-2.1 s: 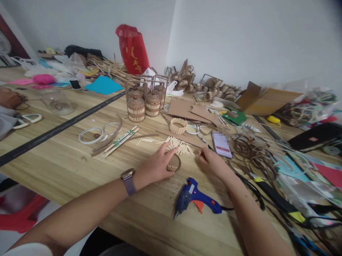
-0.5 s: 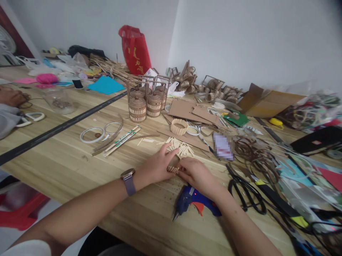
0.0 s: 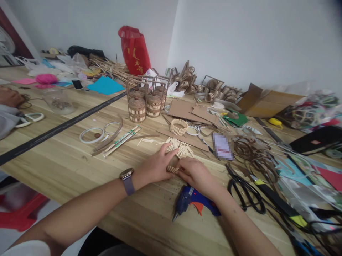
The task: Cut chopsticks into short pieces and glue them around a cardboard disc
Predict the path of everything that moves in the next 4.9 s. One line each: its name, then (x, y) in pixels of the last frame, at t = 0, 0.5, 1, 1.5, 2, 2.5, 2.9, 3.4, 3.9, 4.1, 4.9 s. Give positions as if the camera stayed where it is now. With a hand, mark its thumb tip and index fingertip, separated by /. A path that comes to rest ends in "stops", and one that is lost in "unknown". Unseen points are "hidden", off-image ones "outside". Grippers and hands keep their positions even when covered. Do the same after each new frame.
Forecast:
blue hot glue gun: (191, 195) (191, 195) (191, 195) (192, 192) (208, 176) (202, 179) (199, 180) stops
left hand: (172, 175)/(179, 151) (172, 174)/(179, 151) (171, 176)/(179, 151) (167, 170)/(181, 155) (166, 170)/(178, 163) (168, 171)/(178, 155) (168, 170)/(179, 150) stops
right hand: (178, 170)/(179, 174) (178, 171)/(179, 175) (202, 192)/(208, 192) (208, 200)/(205, 197) (199, 183)/(201, 183) (194, 185)/(192, 183) (192, 185)/(193, 187) stops

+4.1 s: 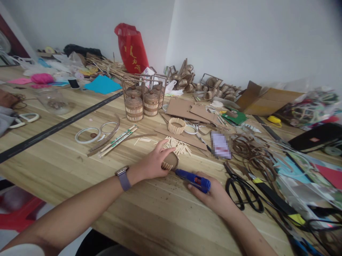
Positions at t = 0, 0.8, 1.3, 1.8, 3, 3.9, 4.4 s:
blue hot glue gun: (195, 180) (195, 180) (195, 179) (191, 189) (187, 195) stops
short chopstick piece: hidden hidden hidden hidden (190, 155) (176, 173) (176, 175)
left hand: (166, 171)/(176, 150) (166, 170)/(177, 150) (166, 171)/(176, 150) (168, 171)/(177, 150) (169, 178)/(182, 156) stops
right hand: (189, 184)/(191, 188) (188, 183)/(190, 186) (189, 182)/(193, 187) (190, 193)/(193, 194) (191, 159)/(186, 156) (179, 175)/(177, 177) (179, 175)/(176, 176)

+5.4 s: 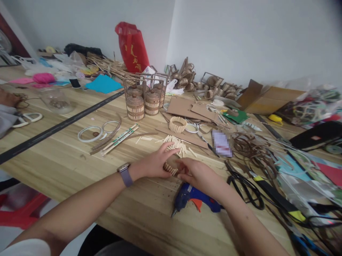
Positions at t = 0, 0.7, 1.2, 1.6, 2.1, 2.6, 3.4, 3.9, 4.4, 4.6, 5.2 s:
blue hot glue gun: (189, 192) (189, 190) (205, 173) (203, 175) (203, 174) (200, 178) (199, 179) (199, 180) (199, 179) (199, 179) (194, 181)
right hand: (181, 175)/(179, 171) (208, 205)/(205, 197) (202, 184)/(203, 184) (198, 184)/(199, 187) (196, 181)/(193, 179) (194, 184)/(198, 186) (194, 184)/(201, 189) (194, 184)/(200, 190) (194, 185)/(201, 190) (194, 184)/(200, 189) (198, 186)/(200, 186)

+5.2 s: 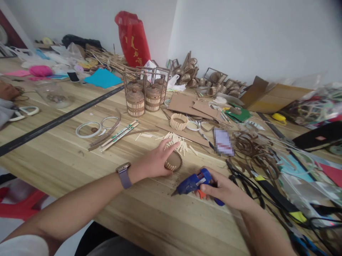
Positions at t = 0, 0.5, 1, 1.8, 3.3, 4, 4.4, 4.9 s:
blue hot glue gun: (196, 182) (186, 185) (186, 185) (186, 185) (186, 185) (186, 185) (199, 183) (215, 178)
short chopstick piece: (193, 150) (193, 150) (197, 160) (177, 170) (177, 170) hidden hidden hidden
right hand: (198, 185)/(200, 185) (198, 159)/(192, 154) (201, 161)/(197, 159) (181, 170)/(180, 172) (177, 169)/(178, 173) (201, 186)/(208, 188) (211, 191)/(208, 187) (207, 186)/(205, 182)

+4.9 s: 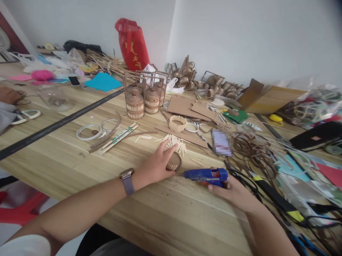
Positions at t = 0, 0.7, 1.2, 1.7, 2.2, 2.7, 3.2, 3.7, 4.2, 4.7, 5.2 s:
blue hot glue gun: (209, 176) (207, 175) (201, 177) (200, 177) (199, 177) (199, 177) (199, 177) (196, 182) (186, 183) stops
short chopstick piece: (197, 162) (197, 162) (197, 162) (197, 162) (197, 162) (197, 162) (197, 162) (197, 162) (197, 162) (195, 159) (181, 166)
right hand: (205, 186)/(203, 182) (197, 182)/(197, 179) (194, 183)/(195, 183) (192, 182)/(194, 182) (192, 181)/(195, 183) (192, 181)/(194, 182) (192, 182)/(194, 183) (198, 185)/(198, 186) (201, 164)/(201, 170) (198, 161)/(194, 160) (183, 166)/(183, 168)

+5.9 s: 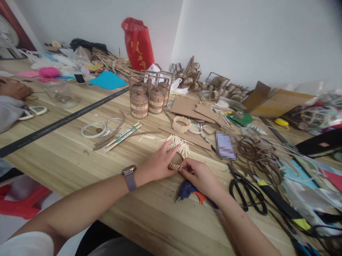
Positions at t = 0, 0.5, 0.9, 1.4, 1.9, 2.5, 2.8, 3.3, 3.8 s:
blue hot glue gun: (188, 188) (188, 188) (188, 188) (188, 188) (194, 184) (216, 172) (214, 174) (206, 176) (204, 178)
right hand: (181, 169)/(180, 172) (181, 168)/(180, 172) (181, 168)/(181, 172) (181, 169)/(180, 171) (204, 196)/(208, 191) (208, 184)/(208, 178) (202, 180)/(201, 177) (196, 183)/(195, 180) (195, 183)/(196, 185)

